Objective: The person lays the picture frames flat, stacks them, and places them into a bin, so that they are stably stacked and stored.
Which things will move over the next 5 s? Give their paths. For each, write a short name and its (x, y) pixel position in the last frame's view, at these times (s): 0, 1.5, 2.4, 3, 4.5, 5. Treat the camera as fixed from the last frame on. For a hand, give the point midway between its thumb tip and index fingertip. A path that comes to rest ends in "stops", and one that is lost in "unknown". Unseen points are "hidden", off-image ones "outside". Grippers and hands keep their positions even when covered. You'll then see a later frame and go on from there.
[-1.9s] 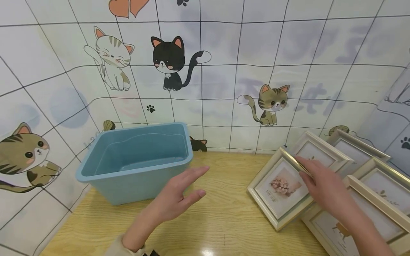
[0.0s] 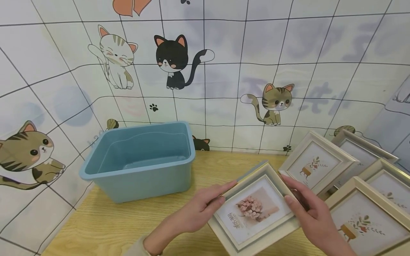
gold picture frame with pink bouquet photo: (254, 210) (238, 212) (239, 212) (238, 212) (234, 215) (234, 215)
left hand: (234, 192) (221, 187) (222, 190) stops
right hand: (288, 188) (271, 214) (268, 216) (268, 217) (286, 211) (347, 187)

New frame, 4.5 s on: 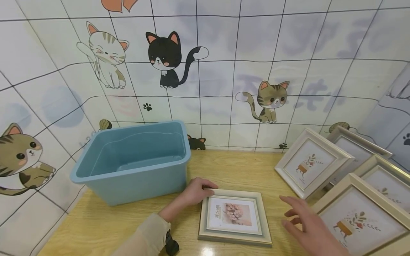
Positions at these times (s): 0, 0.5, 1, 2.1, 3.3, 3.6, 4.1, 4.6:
beige picture frame with deer print: (356, 224) (356, 224) (356, 224) hidden (294, 219) (278, 215) (256, 220) (251, 222)
left hand: (219, 190) (219, 190) (218, 191) (219, 190) (235, 183) (242, 181) (251, 184) (252, 190)
right hand: (282, 210) (343, 184) (379, 187) unknown

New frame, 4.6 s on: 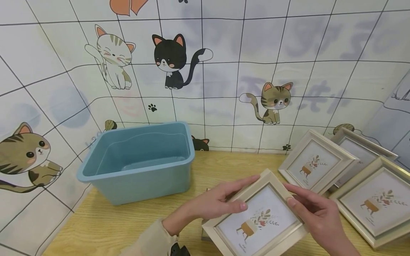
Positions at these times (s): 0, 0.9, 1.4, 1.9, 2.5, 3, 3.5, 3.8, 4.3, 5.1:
beige picture frame with deer print: (256, 222) (262, 209) (253, 202) (242, 206) (239, 211) stops
left hand: (256, 190) (242, 190) (230, 180) (224, 179) (223, 185) (221, 187) stops
right hand: (290, 194) (300, 187) (289, 185) (278, 199) (272, 206) (271, 208) (273, 210) (272, 211) (271, 211) (274, 208)

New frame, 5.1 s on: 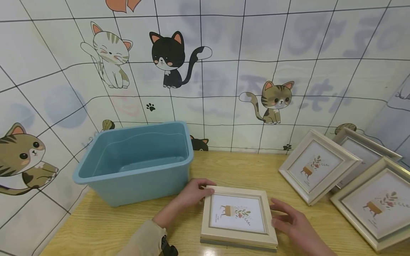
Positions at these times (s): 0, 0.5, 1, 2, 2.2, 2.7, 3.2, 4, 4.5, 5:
white picture frame with deer print: (314, 166) (314, 166) (314, 166) (314, 166) (314, 166) (314, 166) (315, 167) (299, 182) (263, 203) (253, 212)
left hand: (218, 188) (218, 189) (218, 188) (218, 188) (218, 188) (218, 188) (218, 188) (221, 175) (237, 178) (244, 188)
right hand: (275, 210) (294, 199) (353, 181) (355, 154) (350, 150) (338, 145) (340, 145) (339, 165) (299, 182) (287, 188)

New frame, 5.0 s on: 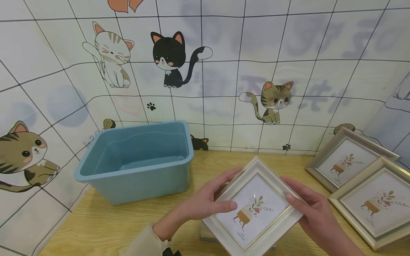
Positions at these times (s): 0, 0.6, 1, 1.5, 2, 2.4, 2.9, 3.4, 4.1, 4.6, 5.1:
white picture frame with deer print: (252, 210) (252, 216) (251, 216) (251, 216) (258, 203) (252, 200) (242, 204) (239, 208) stops
left hand: (244, 186) (241, 191) (240, 192) (240, 191) (234, 184) (229, 178) (222, 177) (222, 180) stops
right hand: (286, 187) (288, 190) (287, 190) (286, 189) (295, 185) (290, 191) (279, 207) (274, 211) (272, 212) (271, 210) (271, 208)

